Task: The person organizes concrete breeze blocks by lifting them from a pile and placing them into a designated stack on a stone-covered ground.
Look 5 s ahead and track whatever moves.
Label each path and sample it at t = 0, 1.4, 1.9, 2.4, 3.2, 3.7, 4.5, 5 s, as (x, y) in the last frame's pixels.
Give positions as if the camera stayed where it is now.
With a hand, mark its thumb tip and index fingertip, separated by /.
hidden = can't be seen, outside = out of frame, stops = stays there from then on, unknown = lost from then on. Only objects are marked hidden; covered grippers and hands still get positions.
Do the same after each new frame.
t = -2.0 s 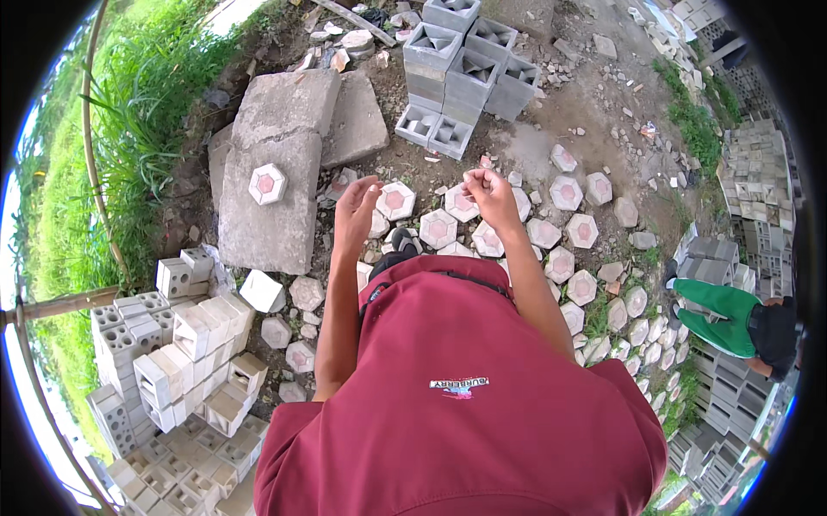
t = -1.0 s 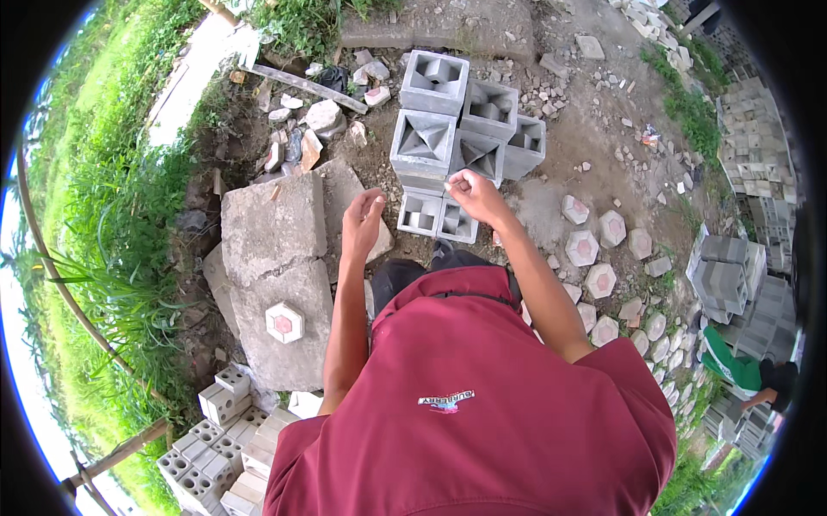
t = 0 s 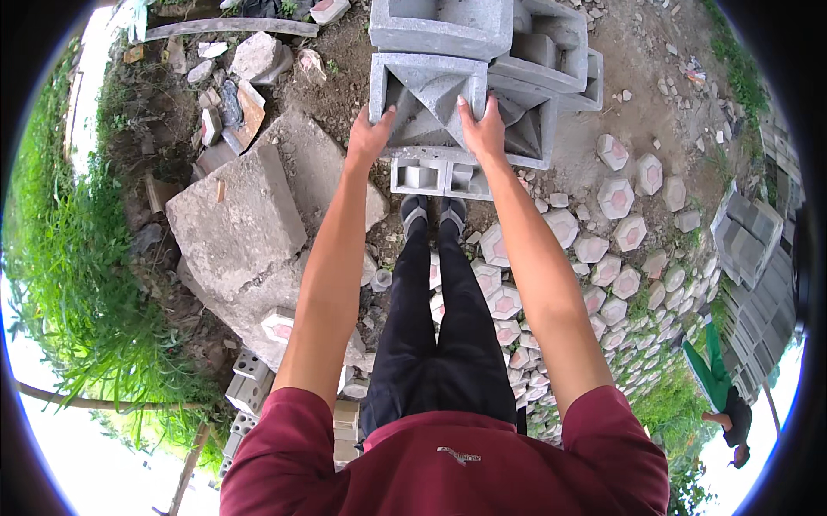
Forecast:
gray square breeze block with diagonal pattern: (428, 102) (554, 421) (542, 488) (534, 507) (577, 486) (569, 486) (575, 491) (590, 495)
left hand: (394, 107)/(380, 108) (471, 403)/(484, 351) (519, 465)/(528, 442) (535, 495)/(549, 479) (595, 469)/(594, 459) (585, 475)/(584, 469) (587, 482)/(586, 477) (601, 487)/(600, 483)
right hand: (460, 101)/(485, 95) (600, 456)/(605, 398) (533, 512)/(548, 479) outside/(529, 492) (558, 497)/(549, 486) (551, 491)/(546, 484) (561, 496)/(558, 491) (579, 499)/(575, 495)

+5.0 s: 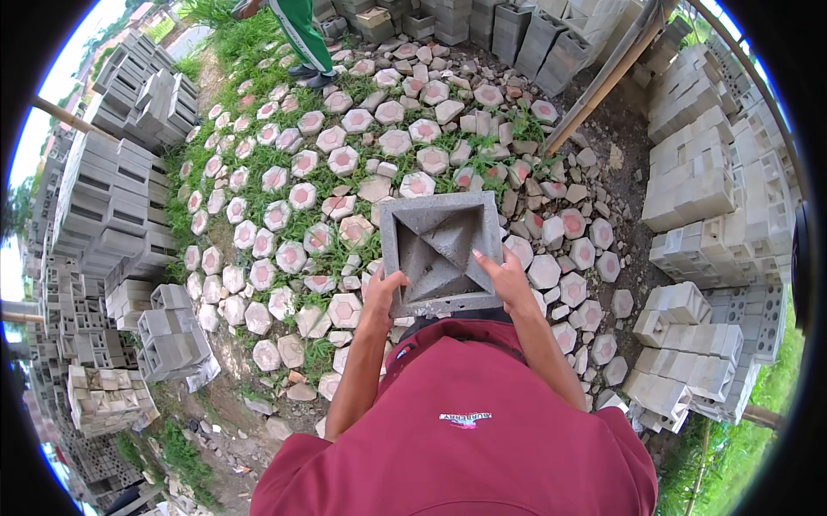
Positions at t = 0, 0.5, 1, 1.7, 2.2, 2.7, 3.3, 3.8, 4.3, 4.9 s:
gray square breeze block with diagonal pattern: (442, 253) (434, 117) (424, 44) outside outside outside outside (417, 12) stops
left hand: (404, 279)/(405, 270) (406, 136)/(404, 135) (399, 54)/(401, 57) outside/(358, 2) outside outside outside (407, 12)/(406, 17) stops
right hand: (478, 254)/(480, 241) (463, 115)/(461, 113) (448, 43)/(449, 46) outside outside outside outside (423, 16)/(425, 20) (427, 22)/(430, 27) (427, 20)/(430, 26)

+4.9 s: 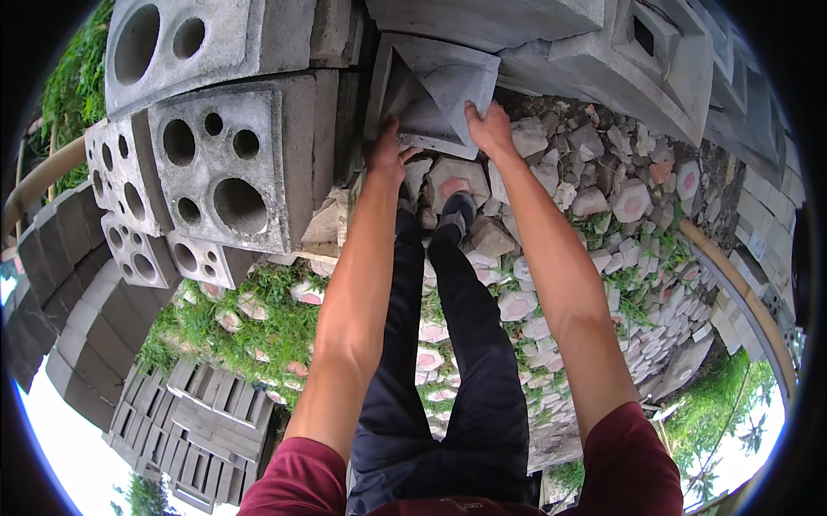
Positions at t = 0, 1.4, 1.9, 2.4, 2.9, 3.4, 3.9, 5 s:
left hand: (398, 115)/(396, 119) (395, 200)/(392, 194) (417, 275)/(409, 258) (488, 345)/(481, 325) (540, 433)/(539, 415) (580, 482)/(580, 472) (620, 473)/(619, 466) (650, 460)/(649, 456)
right hand: (466, 103)/(480, 108) (466, 203)/(485, 186) (498, 334)/(501, 315) (528, 394)/(525, 378) (516, 448)/(515, 437) (546, 489)/(547, 481) (577, 491)/(577, 486) (628, 472)/(628, 469)

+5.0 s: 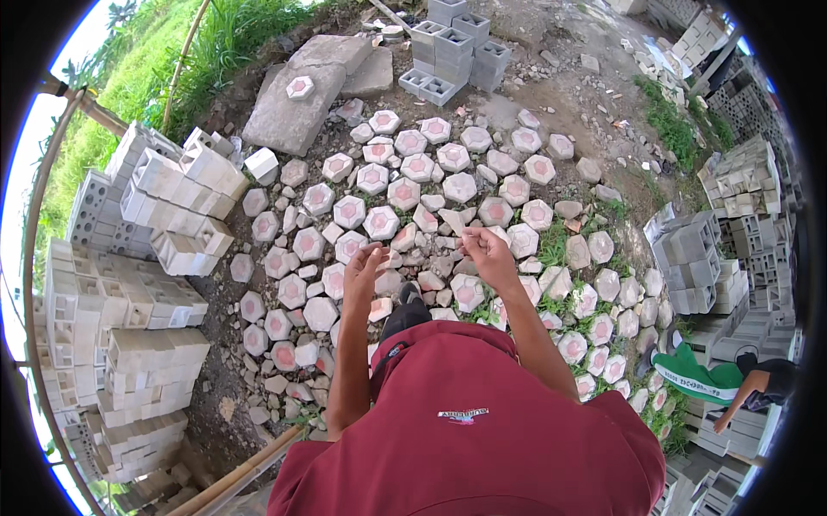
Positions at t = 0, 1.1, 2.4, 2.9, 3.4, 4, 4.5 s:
gray square breeze block with diagonal pattern: (451, 41) (451, 41) (451, 41) (455, 51) (458, 48) (450, 19) (429, 11)
left hand: (377, 251)/(382, 246) (390, 40)/(394, 44) (445, 29)/(443, 35) (452, 52)/(444, 64) (453, 54)/(448, 59) (450, 29)/(450, 33) (433, 14)/(431, 21)
right hand: (466, 241)/(463, 234) (443, 34)/(442, 38) (464, 14)/(464, 19) (467, 47)/(474, 57) (469, 48)/(473, 53) (463, 14)/(465, 20) outside/(427, 11)

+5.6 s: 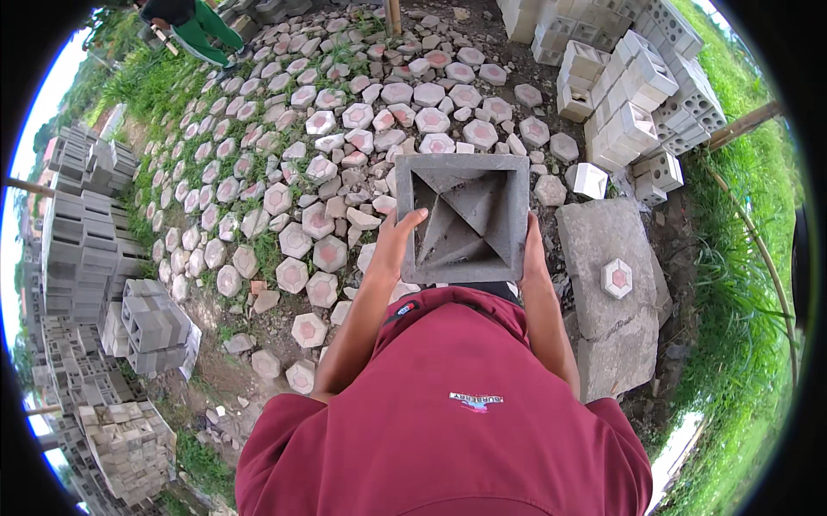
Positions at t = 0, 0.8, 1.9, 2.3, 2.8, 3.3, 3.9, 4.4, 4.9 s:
gray square breeze block with diagonal pattern: (461, 218) (402, 108) (283, 20) outside outside outside outside (231, 3) (239, 5)
left hand: (423, 214)/(421, 206) (372, 120)/(371, 127) (265, 34)/(271, 40) (251, 8)/(254, 13) (218, 8)/(223, 11) (209, 10)/(215, 12) (218, 6)/(221, 9) (220, 6)/(223, 11) (230, 6)/(232, 10)
right hand: (530, 213)/(507, 208) (443, 83)/(428, 99) (309, 1)/(303, 18) outside outside outside outside outside outside/(244, 1)

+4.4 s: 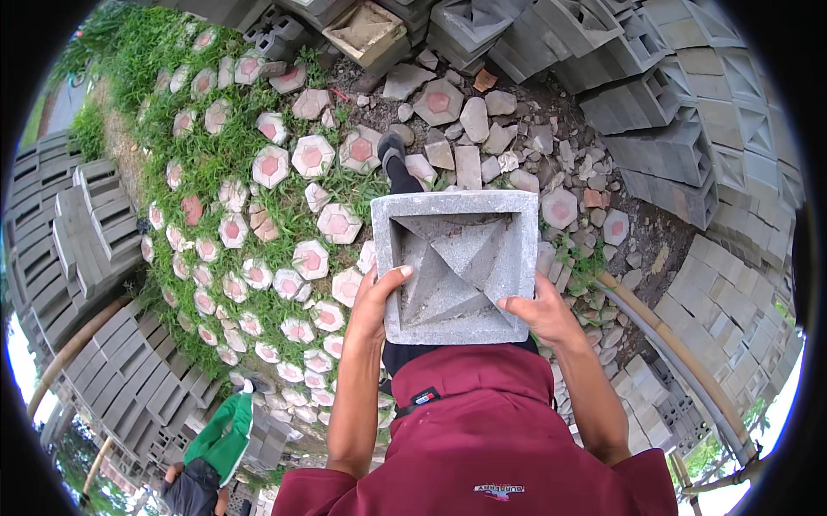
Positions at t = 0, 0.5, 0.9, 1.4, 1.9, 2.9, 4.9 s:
gray square breeze block with diagonal pattern: (455, 267) (441, 34) outside outside outside outside (564, 164)
left hand: (404, 272)/(406, 258) (393, 70)/(394, 85) (439, 27)/(433, 31) (450, 6)/(444, 5) (449, 4)/(445, 3) (446, 8)/(426, 25) (514, 305)/(511, 302)
right hand: (502, 303)/(500, 266) (463, 112)/(463, 107) (485, 63)/(483, 62) (484, 39)/(481, 42) (484, 38)/(485, 44) (488, 35)/(478, 59) (453, 351)/(451, 346)

